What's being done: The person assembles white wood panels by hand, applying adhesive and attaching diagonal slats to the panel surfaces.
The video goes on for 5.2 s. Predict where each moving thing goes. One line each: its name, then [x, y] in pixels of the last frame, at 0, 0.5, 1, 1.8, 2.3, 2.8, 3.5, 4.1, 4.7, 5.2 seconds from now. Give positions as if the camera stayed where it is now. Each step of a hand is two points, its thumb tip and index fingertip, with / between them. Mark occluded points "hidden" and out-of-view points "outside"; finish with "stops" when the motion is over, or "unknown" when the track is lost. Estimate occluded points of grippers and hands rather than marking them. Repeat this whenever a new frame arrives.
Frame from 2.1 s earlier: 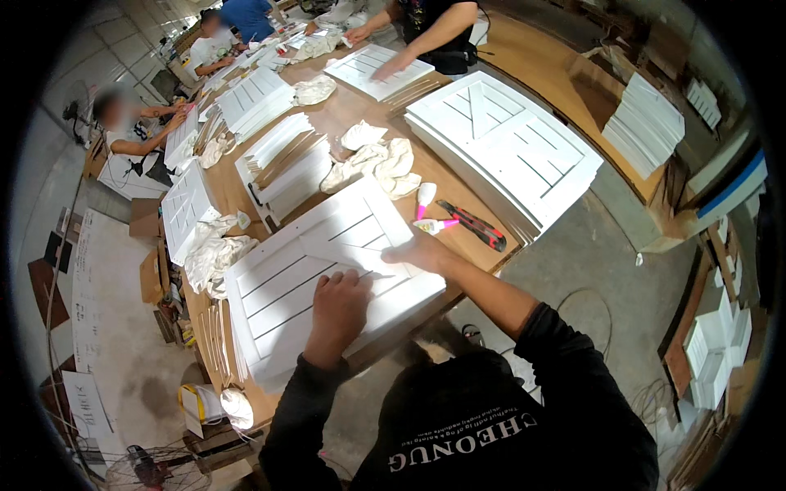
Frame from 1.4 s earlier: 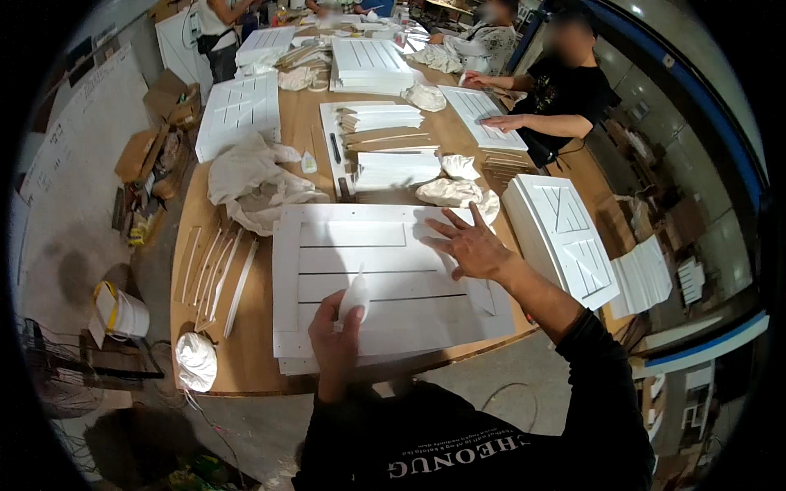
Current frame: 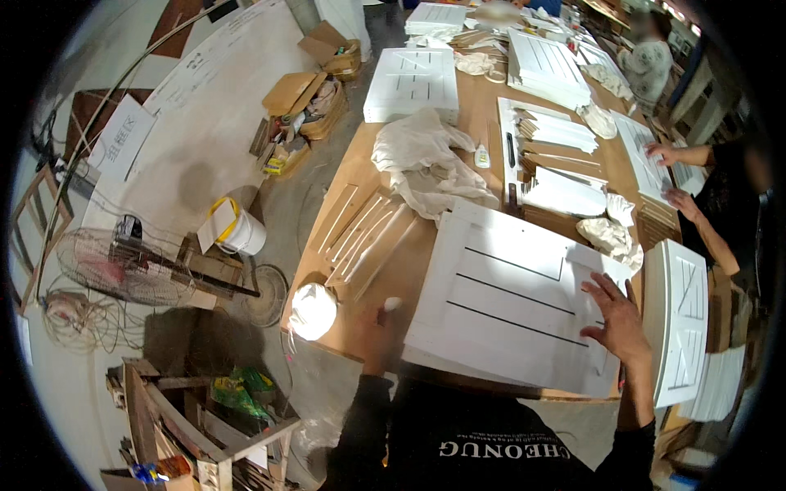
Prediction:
small white glue bottle: [392, 306] [399, 306] [399, 306] hidden hidden [368, 277] [540, 254] [525, 259] [416, 293] [440, 311]
white slat with brown back: hidden hidden hidden [443, 285] [572, 324] [593, 332] [585, 337] [583, 326] [518, 326] [503, 341]
left hand: [391, 314]/[383, 305] [331, 285]/[323, 266] [342, 269]/[335, 258] [381, 338]/[382, 311] [360, 325]/[354, 294] [380, 283]/[379, 277] [528, 258]/[528, 247] [522, 271]/[521, 261] [429, 292]/[431, 279] [440, 310]/[440, 294]
right hand: [584, 337]/[587, 287] [518, 363]/[542, 315] [483, 368]/[508, 323] [433, 305]/[433, 271] [580, 340]/[576, 305] [608, 345]/[586, 322] [603, 346]/[584, 327] [603, 335]/[580, 316] [541, 328]/[517, 313] [522, 346]/[499, 333]

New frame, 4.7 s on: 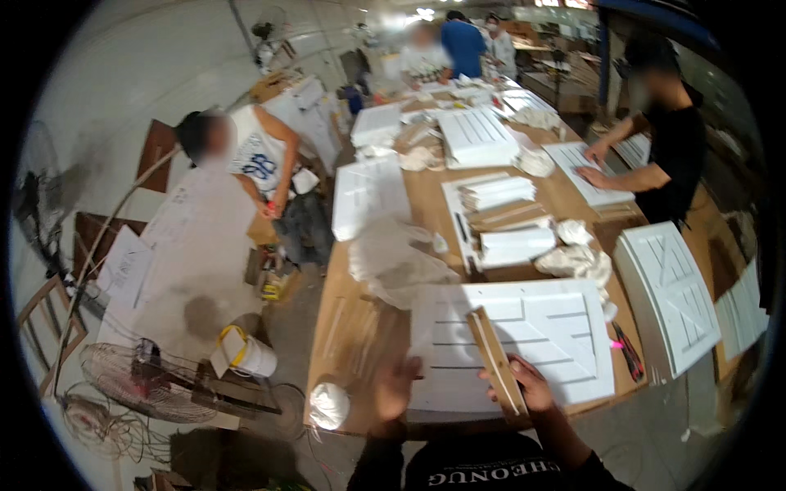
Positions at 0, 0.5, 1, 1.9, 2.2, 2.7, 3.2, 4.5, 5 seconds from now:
small white glue bottle: [403, 365] [423, 372] [405, 381] [344, 390] [365, 402] stops
white slat with brown back: [497, 366] [489, 382] [480, 386] [486, 384] [466, 386] [457, 376] [495, 388] [493, 328] [502, 344]
left hand: [414, 362]/[414, 352] [424, 372]/[421, 360] [404, 380]/[406, 368] [353, 396]/[346, 392] [373, 404]/[360, 402] [363, 434]/[357, 430] [496, 420]/[502, 409] [492, 369]/[481, 350] [504, 376]/[489, 353]
right hand: [516, 360]/[495, 357] [506, 381]/[486, 377] [497, 385]/[476, 383] [505, 380]/[485, 382] [486, 384]/[467, 385] [475, 377]/[450, 370] [512, 396]/[477, 389] [530, 330]/[521, 280] [533, 334]/[520, 283]

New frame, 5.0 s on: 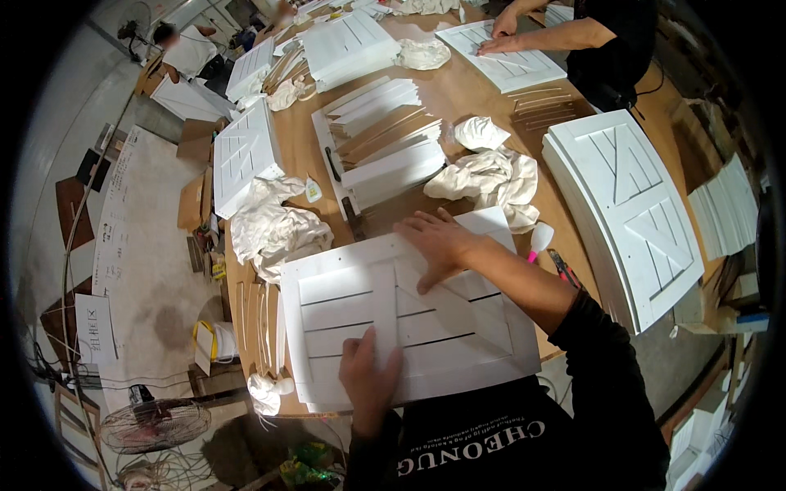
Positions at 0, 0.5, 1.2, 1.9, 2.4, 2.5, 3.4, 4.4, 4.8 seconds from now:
white slat with brown back: [386, 313] [390, 309] [392, 318] [393, 327] [392, 335] [390, 338] [394, 337] [390, 352] [396, 312]
left hand: [396, 352]/[371, 329] [406, 347]/[380, 322] [403, 342]/[377, 316] [392, 372]/[389, 369] [394, 369]/[391, 369] [393, 365]/[388, 366] [394, 357]/[386, 357] [378, 337]/[383, 330] [380, 296]/[388, 278]
right hand: [427, 291]/[400, 226] [425, 290]/[400, 227] [426, 284]/[405, 226] [423, 371]/[428, 365] [422, 365]/[431, 362] [421, 361]/[431, 360] [418, 355]/[432, 345] [422, 320]/[429, 309] [407, 257]/[403, 215]

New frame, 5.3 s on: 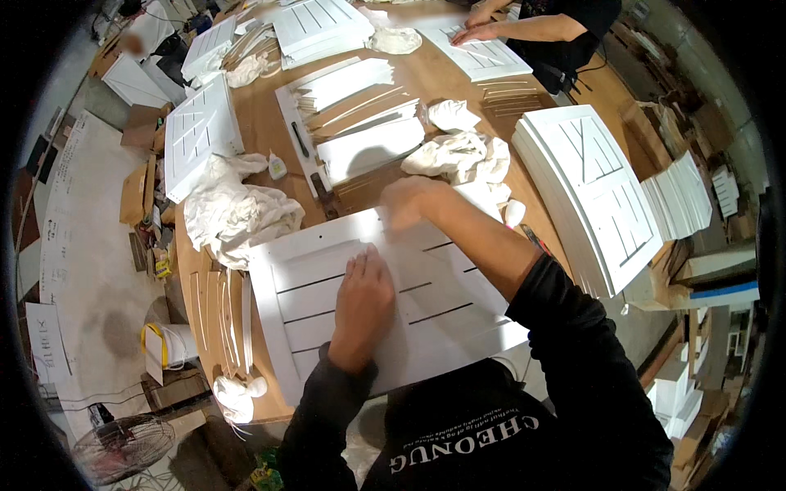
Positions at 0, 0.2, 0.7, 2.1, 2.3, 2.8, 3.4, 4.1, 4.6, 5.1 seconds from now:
white slat with brown back: [393, 297] [391, 296] [379, 299] [385, 288] [392, 293] [385, 285] [392, 282] [378, 280] [386, 290] [387, 286]
left hand: [379, 285]/[378, 261] [377, 279]/[376, 255] [348, 276]/[349, 274] [364, 271]/[367, 255] [373, 276]/[376, 258] [383, 276]/[384, 258] [386, 278]/[386, 268] [388, 268]/[387, 269] [390, 286]/[387, 271] [387, 286]/[385, 269]
right hand: [395, 247]/[397, 226] [395, 239]/[395, 217] [341, 216]/[329, 183] [397, 238]/[391, 192] [397, 243]/[396, 204] [383, 234]/[403, 204] [392, 235]/[400, 198] [397, 221]/[397, 202] [400, 237]/[404, 219] [397, 236]/[409, 214]

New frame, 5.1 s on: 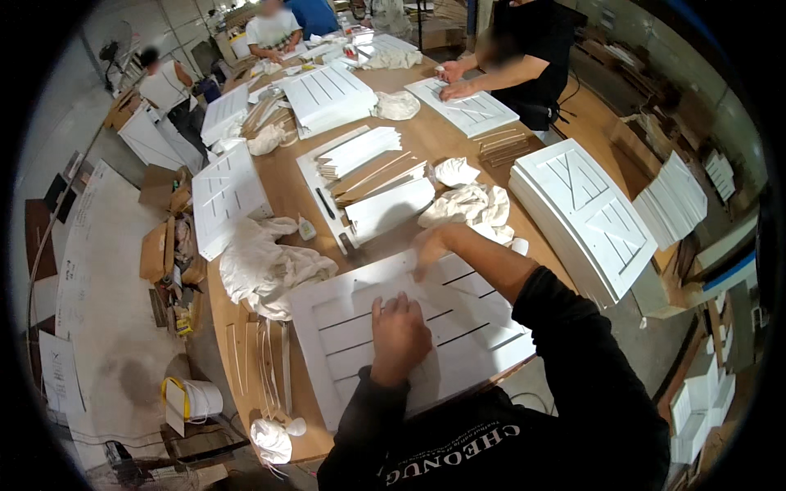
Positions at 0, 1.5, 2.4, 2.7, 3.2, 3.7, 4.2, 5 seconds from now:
small white glue bottle: [296, 427] [296, 427] [296, 425] [286, 410] [355, 299] [358, 285] [369, 289] [370, 286]
brown-backed slat with pointed ends: hidden [261, 372] [309, 336] stops
left hand: [416, 322]/[412, 308] [270, 437]/[266, 433] [306, 436]/[288, 430] [295, 414]/[289, 409] [358, 307]/[353, 296] [362, 299]/[356, 293] [362, 296]/[357, 290] [365, 296]/[365, 287]
right hand: [419, 281]/[426, 262] [413, 300]/[412, 238] stops

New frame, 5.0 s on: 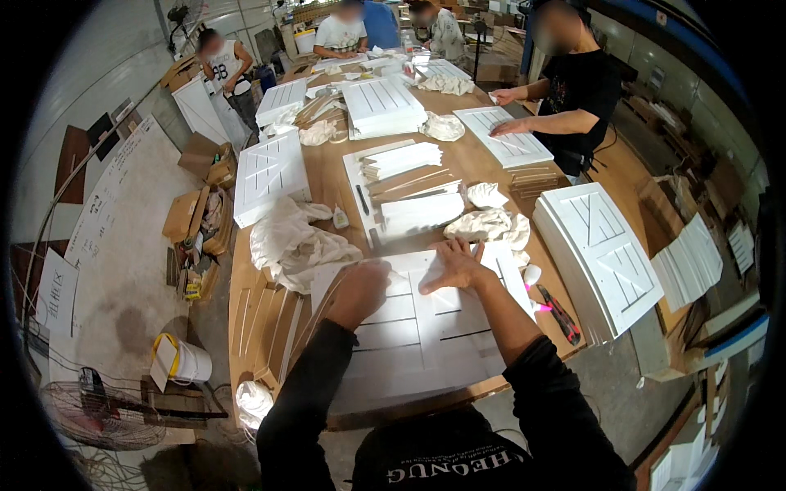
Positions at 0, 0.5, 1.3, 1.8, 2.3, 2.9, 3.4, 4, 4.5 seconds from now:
small white glue bottle: [392, 277] hidden hidden hidden [344, 357] [456, 306] [536, 260] [526, 277] [534, 275]
crumpled cream rag: [489, 227] [489, 227] [489, 227] [489, 227] [505, 224] [525, 220] [545, 245] [528, 250] [512, 238]
left hand: [386, 283]/[387, 275] [382, 283]/[379, 274] [357, 365]/[344, 357] [370, 364]/[357, 357] [356, 356]/[346, 350] [366, 342]/[351, 325] [533, 270]/[527, 262] [534, 282]/[524, 269] [539, 279]/[529, 267]
right hand: [427, 297]/[435, 247] [424, 295]/[435, 247] [433, 286]/[448, 247] [441, 265]/[446, 253] [505, 211]/[502, 202] [549, 209]/[535, 205] [557, 265]/[547, 263] [527, 266]/[521, 258] [531, 244]/[520, 239]

